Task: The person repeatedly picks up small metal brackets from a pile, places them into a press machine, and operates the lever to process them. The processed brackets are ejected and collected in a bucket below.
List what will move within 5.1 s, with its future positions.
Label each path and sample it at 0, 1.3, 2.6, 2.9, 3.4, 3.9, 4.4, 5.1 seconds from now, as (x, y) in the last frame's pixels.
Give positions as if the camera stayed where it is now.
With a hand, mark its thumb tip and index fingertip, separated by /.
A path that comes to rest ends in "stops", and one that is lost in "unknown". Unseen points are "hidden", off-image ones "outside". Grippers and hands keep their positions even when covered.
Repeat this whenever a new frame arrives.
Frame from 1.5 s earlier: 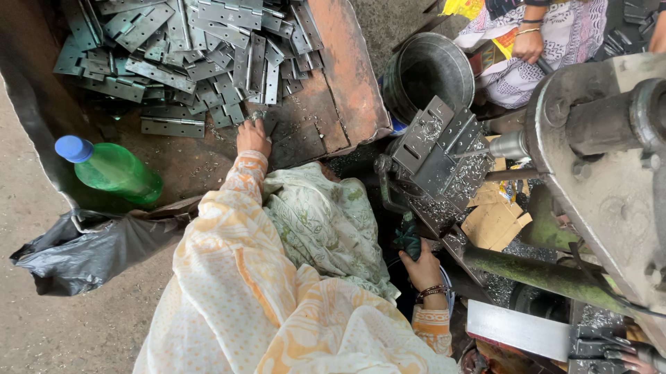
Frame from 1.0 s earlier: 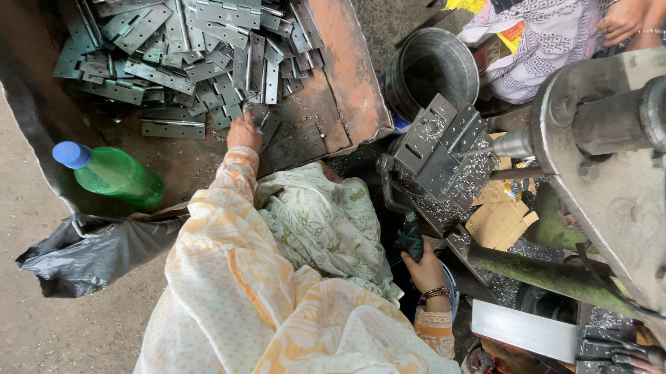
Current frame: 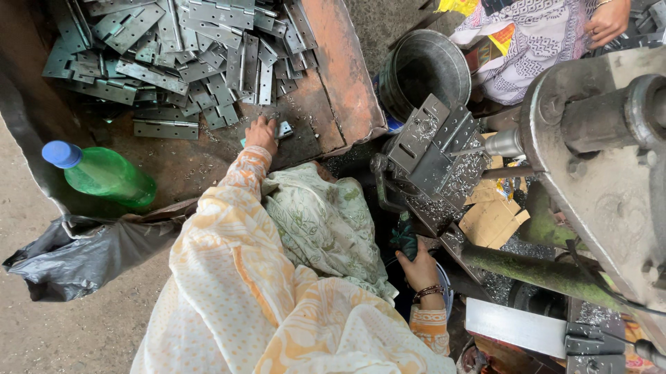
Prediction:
steel hinge: (273, 132) (424, 169) (427, 163) (432, 161) (432, 158) (439, 153) (443, 147) (449, 134)
machine lever with cloth-wrapped handle: (405, 235) (401, 238) (391, 242) (379, 247) (386, 237) (376, 243) (376, 246) (381, 243)
left hand: (274, 141)/(274, 122) (413, 184)/(421, 158) (398, 186)/(412, 182) (402, 187)/(411, 182) (416, 181)/(408, 173) (416, 184)/(414, 170) (417, 176)/(412, 167) (424, 161)/(425, 149)
right hand: (397, 253)/(412, 240) (389, 252)/(406, 241) (379, 257)/(400, 242) (365, 252)/(388, 238) (377, 253)/(395, 239) (365, 251)/(389, 235) (364, 256)/(386, 239) (372, 254)/(393, 239)

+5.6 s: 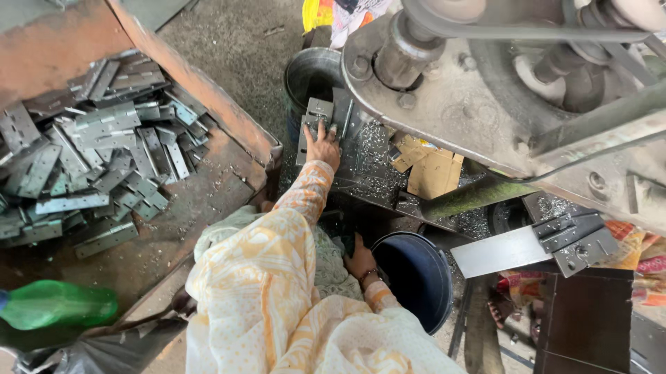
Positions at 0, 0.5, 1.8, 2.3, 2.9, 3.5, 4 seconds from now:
steel hinge: (347, 117) (344, 157) (351, 162) (346, 155) (346, 150) (350, 138) (353, 135)
machine lever with cloth-wrapped handle: (347, 240) (361, 224) (357, 221) (356, 234) stops
left hand: (336, 152)/(335, 145) (335, 193)/(333, 180) (323, 172)/(325, 148) (338, 183)/(335, 173) (339, 176)/(334, 164) (340, 177)/(336, 161) (341, 168)/(338, 154)
right hand: (344, 253)/(357, 230) (358, 242)/(368, 221) (363, 188)/(363, 177) (355, 256)/(366, 229) (353, 253)/(365, 230) (355, 247)/(367, 224) (350, 252)/(364, 232)

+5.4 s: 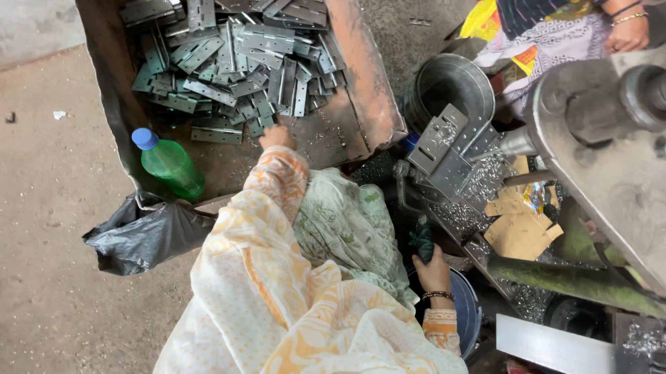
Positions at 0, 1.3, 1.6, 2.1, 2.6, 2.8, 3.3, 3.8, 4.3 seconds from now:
steel hinge: (216, 132) (257, 150) (268, 147) (422, 155) (468, 176) (474, 170) (474, 163) (481, 154) (482, 151)
machine lever with cloth-wrapped handle: (421, 239) (425, 237) (425, 240) (429, 242) (434, 242) (432, 245) (411, 250) (420, 246) (424, 244)
left hand: (291, 140)/(285, 131) (256, 156)/(239, 133) (262, 149)/(259, 128) (412, 141)/(417, 122) (448, 199)/(450, 183) (445, 188)/(446, 180) (451, 191)/(448, 177) (453, 183)/(448, 173) (452, 185)/(450, 173)

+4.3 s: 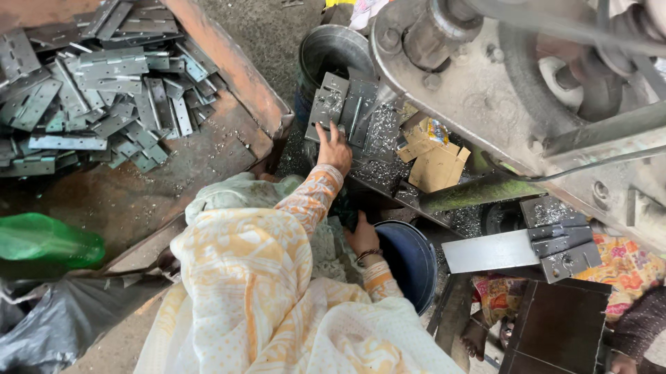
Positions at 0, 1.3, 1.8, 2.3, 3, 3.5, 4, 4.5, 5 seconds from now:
steel hinge: (356, 114) (361, 108) (362, 96) (364, 93) (352, 138) (349, 149) (378, 150) (344, 145) (353, 135)
machine lever with cloth-wrapped handle: (349, 217) (346, 220) (348, 214) (342, 219) (353, 212) (354, 204) (349, 206) (343, 208) (345, 224)
left hand: (347, 155)/(342, 145) (352, 145)/(346, 133) (350, 129)/(347, 121) (350, 127)/(346, 120) (334, 173)/(335, 160) (347, 157)/(348, 152) (346, 144)/(343, 131) (342, 171)/(339, 151) (341, 162)/(339, 154)
right hand: (344, 228)/(359, 209) (339, 231)/(354, 214) (345, 225)/(359, 207) (337, 231)/(350, 211) (348, 224)/(360, 213) (349, 214)/(365, 199) (392, 166)/(400, 165) (348, 185)/(352, 164) (341, 237)/(357, 214)

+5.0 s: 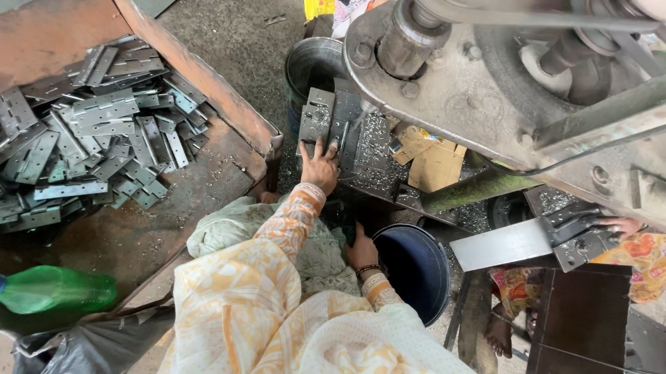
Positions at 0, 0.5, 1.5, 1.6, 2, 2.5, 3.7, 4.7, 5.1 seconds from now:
steel hinge: (344, 140) (342, 137) (342, 122) (342, 121) (347, 115) (349, 105) (351, 98) hidden hidden
machine lever with cloth-wrapped handle: (348, 229) (348, 220) (344, 230) (345, 228) (352, 218) (348, 226) (351, 224) (348, 215) (349, 212)
left hand: (335, 168)/(333, 161) (335, 163)/(334, 157) (338, 158)/(335, 143) (337, 155)/(334, 142) (342, 152)/(338, 145) (346, 148)/(343, 134) (342, 143)/(336, 136) (172, 204)/(158, 196) (170, 161)/(145, 155)
right hand: (346, 242)/(359, 217) (349, 234)/(361, 212) (340, 238)/(354, 216) (340, 238)/(354, 216) (351, 229)/(363, 209) (344, 234)/(357, 214) (347, 235)/(360, 213) (351, 231)/(360, 212) (351, 230)/(362, 212)

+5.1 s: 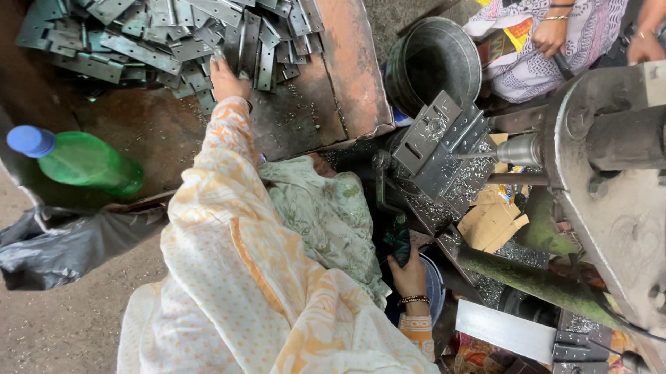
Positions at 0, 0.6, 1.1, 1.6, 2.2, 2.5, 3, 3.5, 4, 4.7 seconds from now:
steel hinge: (241, 44) (259, 86) (411, 170) (455, 196) (452, 182) (453, 181) (453, 181) (455, 179) (462, 166) (473, 161)
machine lever with cloth-wrapped handle: (399, 241) (396, 239) (390, 246) (392, 246) (391, 248) (382, 250) (391, 242) (376, 248) (377, 247) (384, 247)
left hand: (243, 76)/(222, 55) (247, 97)/(233, 84) (381, 171)/(386, 145) (415, 203)/(415, 185) (417, 195)/(413, 184) (420, 194)/(415, 182) (418, 193)/(416, 183) (419, 192)/(417, 179) (429, 185)/(428, 170) (428, 184)/(429, 169)
right hand: (389, 257)/(406, 244) (387, 257)/(406, 242) (383, 256)/(403, 243) (383, 260)/(402, 248) (384, 260)/(406, 246) (374, 260)/(396, 246) (385, 254)/(405, 240) (368, 255)/(392, 241) (370, 256)/(393, 242) (375, 256)/(398, 244)

